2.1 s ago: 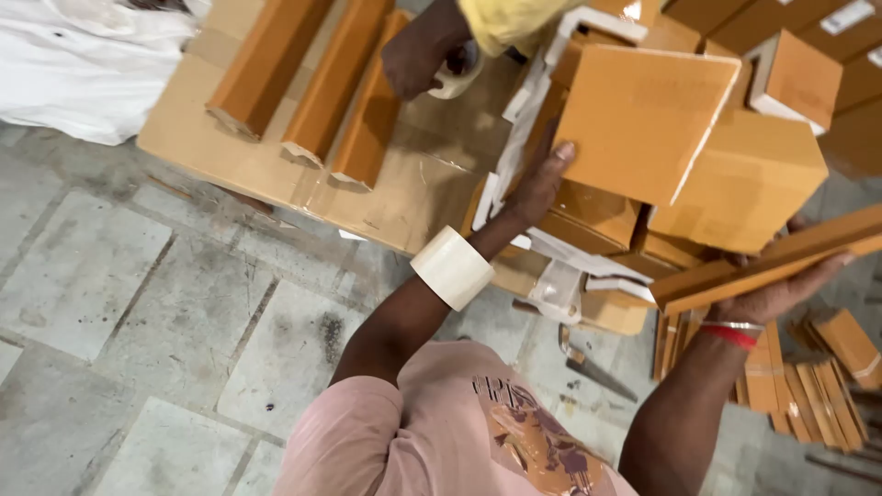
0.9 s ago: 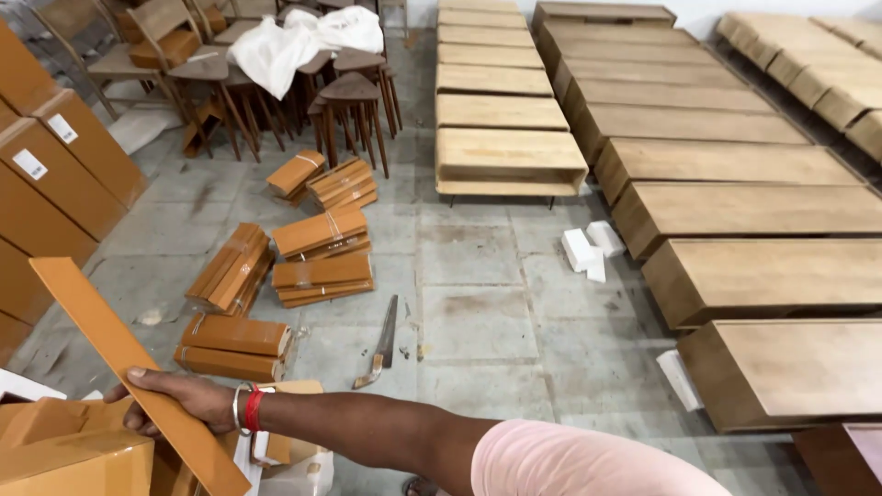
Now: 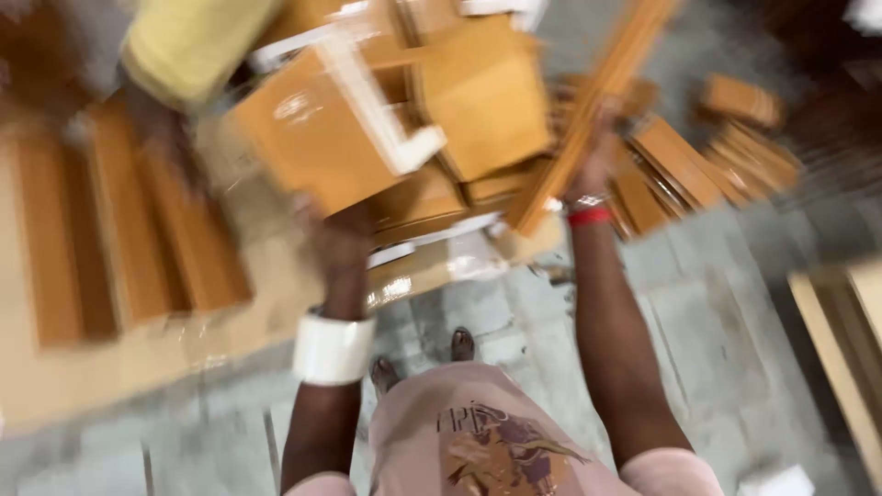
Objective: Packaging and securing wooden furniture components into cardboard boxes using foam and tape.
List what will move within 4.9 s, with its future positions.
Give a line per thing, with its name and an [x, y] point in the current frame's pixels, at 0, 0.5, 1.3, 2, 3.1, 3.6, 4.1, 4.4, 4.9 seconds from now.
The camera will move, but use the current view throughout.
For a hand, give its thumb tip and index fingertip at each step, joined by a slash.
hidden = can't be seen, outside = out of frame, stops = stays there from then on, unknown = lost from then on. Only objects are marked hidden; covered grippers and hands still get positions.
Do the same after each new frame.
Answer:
foam-lined cardboard corner cap: [328, 127] [205, 245] [340, 221] [337, 214] [307, 242] [329, 222] stops
foam-lined cardboard corner cap: [482, 96] [482, 96] [482, 96] [482, 96] [482, 96] [482, 96] [395, 109] [496, 141] [501, 145]
short cardboard edge protector: [590, 110] [550, 101] [556, 81] [541, 121] [579, 149] [600, 161] [590, 193] [606, 198] [575, 185]
left hand: [305, 204]/[321, 192] [192, 320]/[204, 269] [344, 258]/[294, 225] [350, 260]/[300, 225] [315, 293]/[292, 279] [309, 302]/[208, 280] [388, 75]/[336, 73] [509, 157]/[452, 100] [529, 173]/[497, 120]
right hand: [611, 107]/[567, 95] [580, 93]/[531, 100] [581, 79]/[527, 87] [584, 73]/[529, 75] [540, 194]/[542, 162] [554, 215]/[562, 176] [545, 240]/[557, 195] [555, 242]/[568, 201] [531, 225]/[548, 181]

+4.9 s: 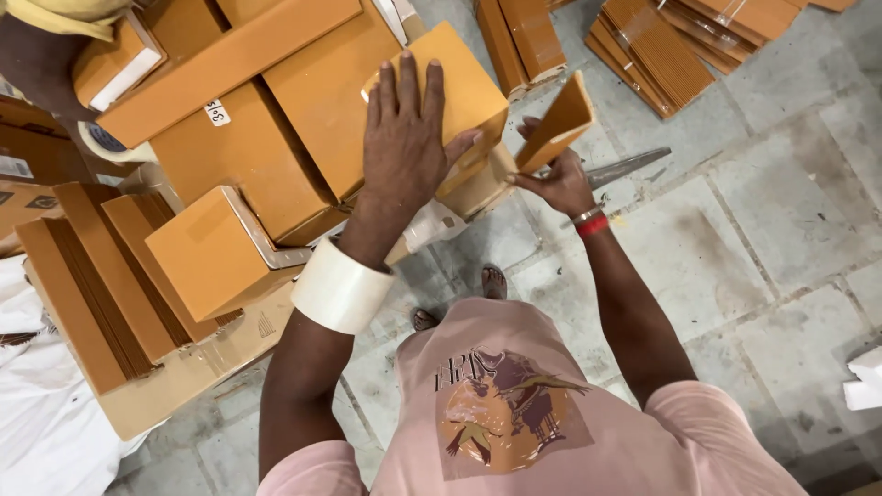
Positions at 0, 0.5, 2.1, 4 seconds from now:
foam-lined cardboard corner cap: [444, 96] [436, 94] [438, 79] [429, 80]
short cardboard edge protector: [554, 131] [499, 117] [472, 87] [472, 87]
left hand: [480, 132]/[432, 63] [471, 139]/[433, 65] [515, 119]/[505, 47] [473, 118]/[470, 50]
right hand: [508, 180]/[528, 121] [475, 168]/[481, 139] [529, 135]/[535, 92] outside

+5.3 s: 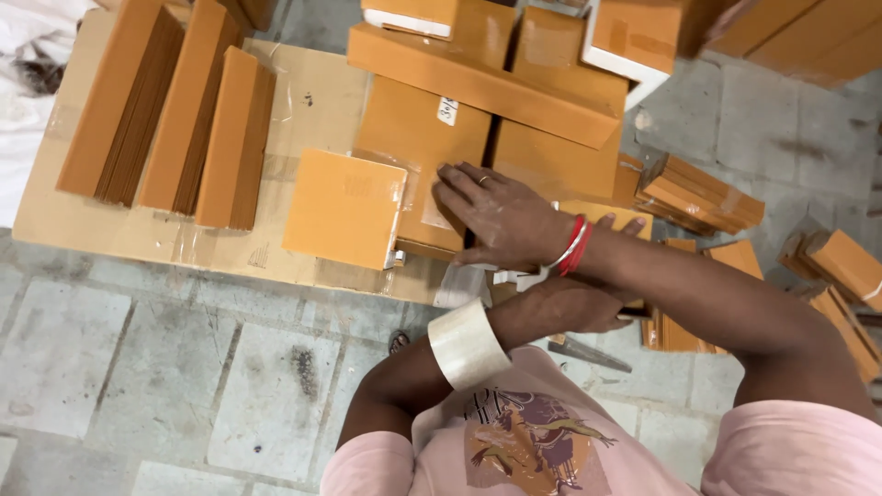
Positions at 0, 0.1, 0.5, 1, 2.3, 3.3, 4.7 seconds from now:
foam-lined cardboard corner cap: [613, 234] [620, 230] [629, 243] [652, 251] [634, 249] [646, 258] [671, 259]
roll of clear tape: hidden hidden hidden hidden [657, 158] [640, 198] [524, 297]
left hand: [632, 325]/[663, 265] [626, 321]/[646, 272] [633, 319]/[660, 274] [619, 311]/[638, 272] [606, 314]/[616, 283] [612, 327]/[630, 292] [661, 252]/[680, 210]
right hand: [458, 263]/[445, 182] [474, 263]/[459, 183] [684, 293]/[693, 270] [567, 359]/[572, 355] [648, 238]/[629, 231] [663, 215]/[652, 201] [559, 300]/[537, 276]

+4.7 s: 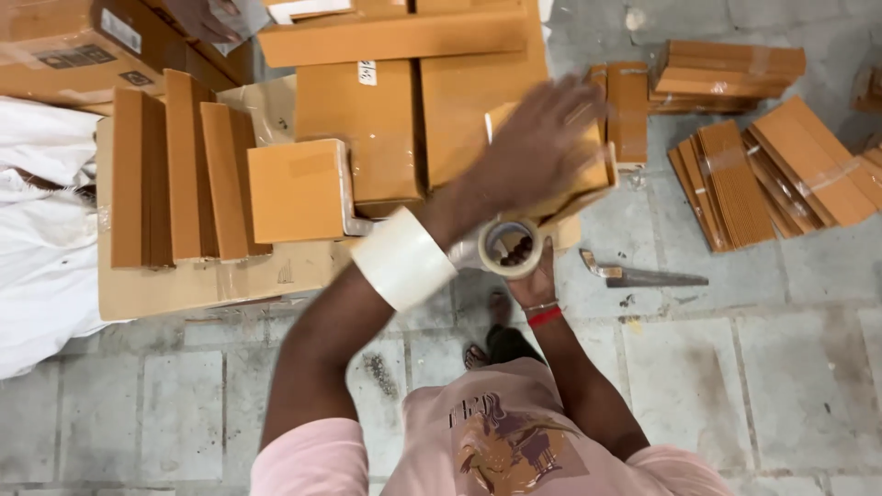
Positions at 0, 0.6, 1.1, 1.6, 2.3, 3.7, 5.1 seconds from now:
short cardboard edge protector: [393, 39] [409, 43] [212, 222] [338, 226] [320, 227] [424, 273] [390, 260]
roll of clear tape: [510, 247] [511, 268] [559, 246] [548, 240] [533, 237] [354, 243] [268, 11]
left hand: [592, 153]/[600, 102] [408, 83]/[395, 23] [282, 255]/[255, 215] [369, 237]/[339, 213] [368, 241]/[362, 230] [363, 245]/[376, 221] [342, 233]/[341, 160]
right hand: [552, 238]/[525, 221] [557, 259]/[535, 269] [614, 238]/[586, 236] [609, 240]/[580, 251] [576, 263]/[562, 235] [414, 272]/[401, 253] [431, 273]/[401, 239]

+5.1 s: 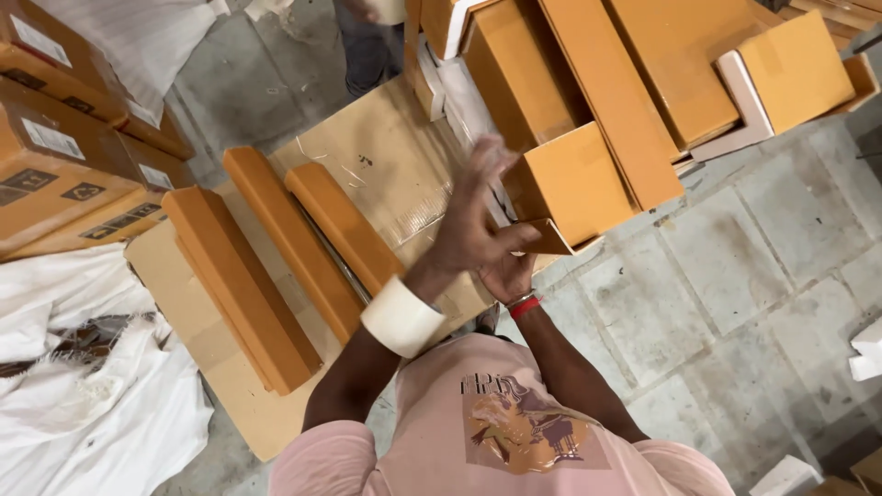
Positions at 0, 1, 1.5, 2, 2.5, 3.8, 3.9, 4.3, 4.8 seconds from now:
short cardboard edge protector: [554, 240] [546, 233] [568, 257] [555, 259] [549, 260] [512, 236] [517, 233] [521, 233] [528, 236]
long cardboard edge protector: [613, 96] [613, 96] [607, 67] [605, 64] [594, 110] [503, 137] [505, 136] [508, 137] [510, 128]
left hand: [531, 227]/[500, 153] [572, 249]/[557, 185] [566, 234]/[559, 197] [562, 221]/[566, 200] [557, 228]/[549, 205] [543, 235]/[497, 202] stops
right hand: [540, 244]/[483, 225] [660, 167]/[664, 144] [565, 115]/[599, 81] [575, 83]/[616, 76] [583, 95]/[590, 14] [482, 116]/[482, 45] [478, 117]/[480, 44] [466, 116]/[472, 51] [467, 122]/[471, 63]

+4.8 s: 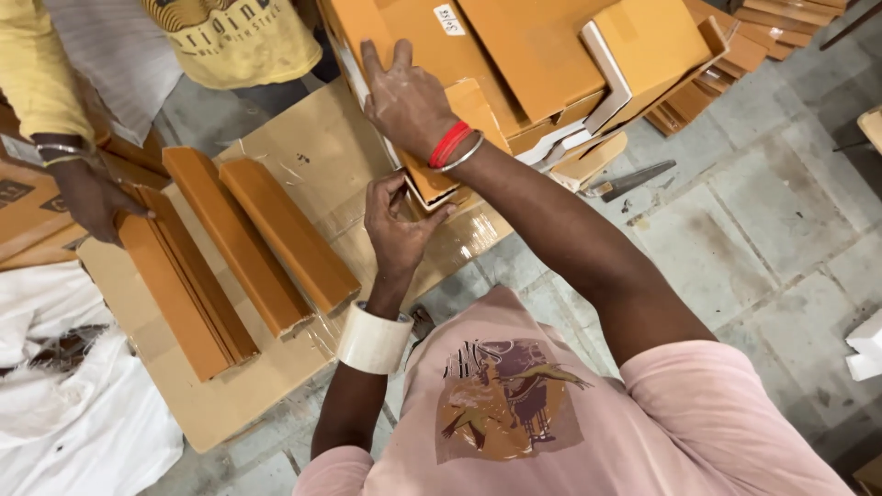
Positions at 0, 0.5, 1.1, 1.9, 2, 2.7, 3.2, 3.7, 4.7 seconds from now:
short cardboard edge protector: [422, 201] [409, 212] [387, 225] [424, 198] [430, 195] [439, 251] stops
long cardboard edge protector: [531, 52] [508, 22] outside outside outside outside outside outside outside
left hand: [453, 207]/[411, 178] [453, 212]/[409, 181] [460, 215]/[419, 172] [451, 211]/[413, 174] [451, 211]/[414, 173] [337, 178]/[359, 163] [450, 203]/[416, 192] [696, 138]/[671, 83] [731, 103]/[701, 46]
right hand: [375, 95]/[376, 37] [491, 73]/[533, 54] [543, 76]/[579, 53] [638, 40]/outside [675, 28]/outside outside [743, 18]/outside [734, 15]/outside [673, 20]/outside

